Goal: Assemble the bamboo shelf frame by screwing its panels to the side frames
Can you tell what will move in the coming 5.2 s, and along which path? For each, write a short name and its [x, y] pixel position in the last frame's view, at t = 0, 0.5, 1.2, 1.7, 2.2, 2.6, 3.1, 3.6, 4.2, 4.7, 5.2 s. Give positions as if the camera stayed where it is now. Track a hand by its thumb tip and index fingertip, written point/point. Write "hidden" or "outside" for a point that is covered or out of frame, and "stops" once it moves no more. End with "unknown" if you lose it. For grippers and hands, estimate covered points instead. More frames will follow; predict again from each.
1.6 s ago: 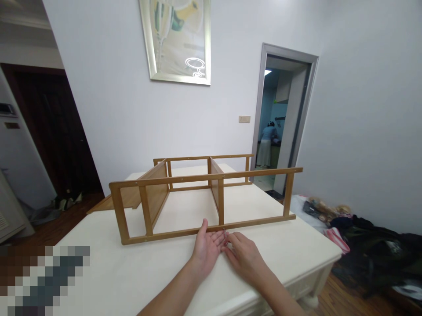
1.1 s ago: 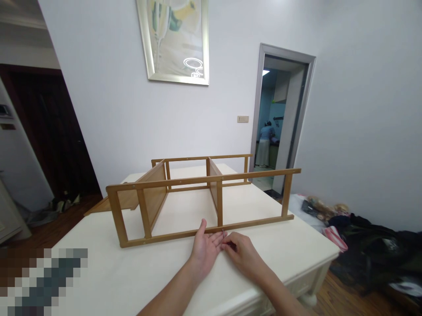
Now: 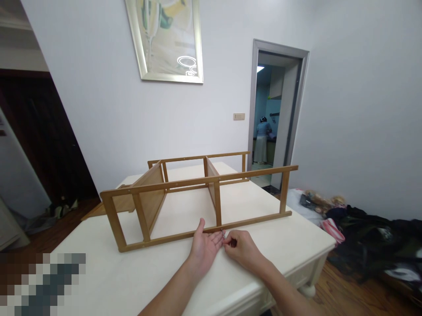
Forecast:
small metal hex key: [224, 240] [223, 235] [226, 226] [224, 227] [225, 228] [226, 229] [231, 202] [232, 196] [230, 196] [227, 194] [226, 194]
left hand: [204, 218]/[210, 230] [204, 218]/[213, 229] [205, 218]/[216, 225] [206, 220]/[218, 230] [200, 208]/[205, 216] [216, 196]/[217, 186] [217, 187]/[216, 182] [221, 190]/[219, 184] [221, 190]/[220, 184] [221, 190]/[220, 184] [221, 193]/[220, 183]
right hand: [228, 244]/[226, 248] [226, 242]/[225, 244] [234, 225]/[229, 229] [237, 229]/[231, 232] [234, 230]/[231, 236] [235, 231]/[231, 235] [237, 208]/[235, 206] [235, 203]/[233, 205] [233, 204]/[230, 206] [229, 200]/[226, 202] [228, 199]/[224, 200]

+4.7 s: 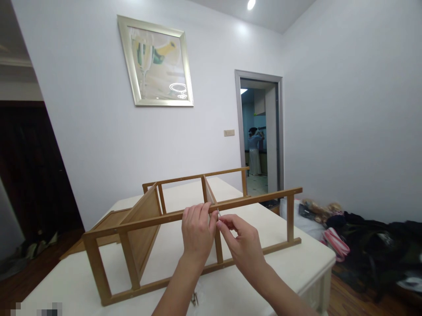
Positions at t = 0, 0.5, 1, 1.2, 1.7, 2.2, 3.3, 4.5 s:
left hand: [214, 211]/[212, 204] [214, 215]/[212, 204] [214, 219]/[213, 208] [214, 218]/[213, 207] [217, 219]/[214, 208] [217, 217]/[212, 209] [216, 219]/[213, 208] [217, 215]/[220, 212]
right hand: [221, 222]/[218, 224] [220, 221]/[217, 222] [219, 225]/[217, 225] [221, 221]/[219, 226] [230, 215]/[226, 217] [226, 223]/[223, 215] [225, 218]/[223, 225] [228, 224]/[222, 218]

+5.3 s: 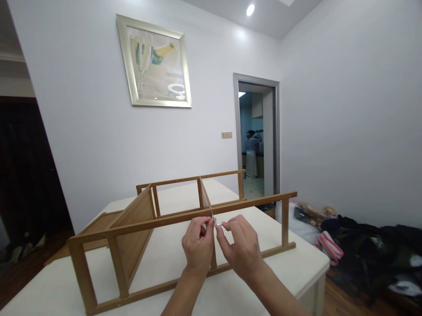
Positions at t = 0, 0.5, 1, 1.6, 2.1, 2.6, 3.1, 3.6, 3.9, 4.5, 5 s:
small metal hex key: [214, 221] [214, 219] [214, 220] [215, 219] [213, 221] [212, 222] [214, 221] [216, 220] [216, 220] [216, 220] [225, 224]
left hand: [211, 220]/[212, 220] [212, 223]/[214, 220] [213, 222]/[215, 218] [212, 221]/[216, 218] [211, 218]/[215, 216] [209, 218]/[215, 218] [212, 218]/[217, 212] [213, 217]/[217, 209] [213, 220]/[216, 207] [212, 217]/[216, 208] [215, 229]/[213, 215]
right hand: [220, 227]/[222, 231] [219, 226]/[222, 233] [218, 225]/[221, 234] [216, 225]/[221, 235] [213, 227]/[213, 231] [213, 228]/[216, 235] [216, 227]/[217, 236] [217, 224]/[220, 234] [219, 223]/[222, 233] [220, 223]/[220, 231] [233, 230]/[233, 239]

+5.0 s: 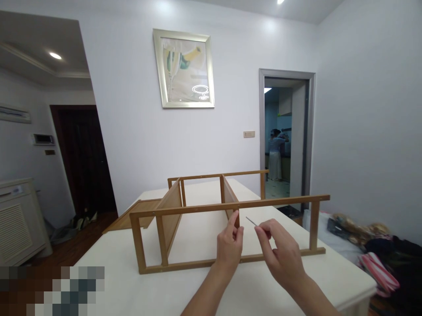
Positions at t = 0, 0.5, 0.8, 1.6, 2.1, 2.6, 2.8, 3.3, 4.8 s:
bamboo shelf frame: [222, 216] [223, 215] [223, 216] [226, 210] [226, 210] [230, 207] [230, 205] [229, 201] [214, 200]
small metal hex key: [252, 222] [275, 251] hidden hidden hidden hidden hidden hidden hidden
left hand: [238, 226]/[237, 213] [240, 243]/[239, 245] [240, 248]/[238, 243] [237, 243]/[236, 234] [230, 242]/[228, 235] [228, 242]/[225, 233] [226, 242]/[221, 229] [235, 247]/[240, 244] [226, 263]/[228, 264]
right hand: [259, 229]/[260, 237] [275, 253]/[274, 251] [271, 248]/[275, 258] [270, 252]/[271, 250] [272, 251]/[276, 259] [270, 254]/[275, 263] [262, 253]/[266, 259] [257, 264]/[257, 267] [230, 263]/[229, 274]

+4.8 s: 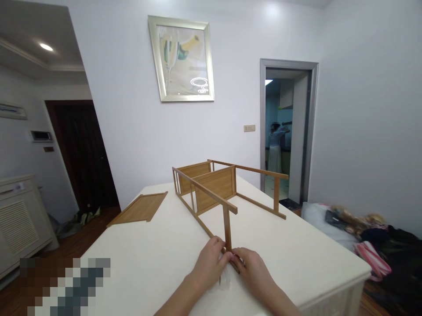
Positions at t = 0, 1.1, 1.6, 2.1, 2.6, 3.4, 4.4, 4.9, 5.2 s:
bamboo shelf frame: [215, 193] [213, 191] [206, 187] [203, 191] [203, 190] [207, 189] stops
left hand: [228, 252]/[230, 253] [225, 244]/[226, 248] [201, 235]/[201, 240] [187, 245]/[187, 252] [188, 248]/[187, 247] [171, 242]/[174, 240] [169, 244]/[172, 238] [169, 243]/[172, 238] [170, 247]/[169, 248]
right hand: [232, 252]/[231, 262] [230, 246]/[229, 256] [235, 240]/[233, 246] [239, 236]/[237, 240] [259, 214]/[260, 208] [256, 231]/[254, 231] stops

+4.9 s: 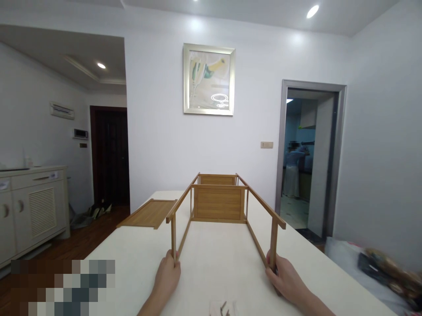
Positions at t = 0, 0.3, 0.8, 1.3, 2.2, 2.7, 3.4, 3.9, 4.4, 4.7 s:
bamboo shelf frame: [219, 205] [219, 205] [220, 206] [233, 211] [236, 209] [238, 209] [229, 203] [220, 207] stops
left hand: [173, 260]/[177, 254] [174, 264]/[172, 265] [170, 269]/[171, 270] [168, 261]/[170, 256] [219, 277]/[218, 281] [273, 285]/[269, 285] [229, 257]/[232, 262] [207, 263]/[211, 269] [210, 275]/[213, 274] [210, 279]/[210, 274]
right hand: [270, 267]/[270, 267] [270, 267]/[270, 268] [271, 270]/[271, 271] [270, 293]/[269, 291] [272, 306]/[266, 294] unknown

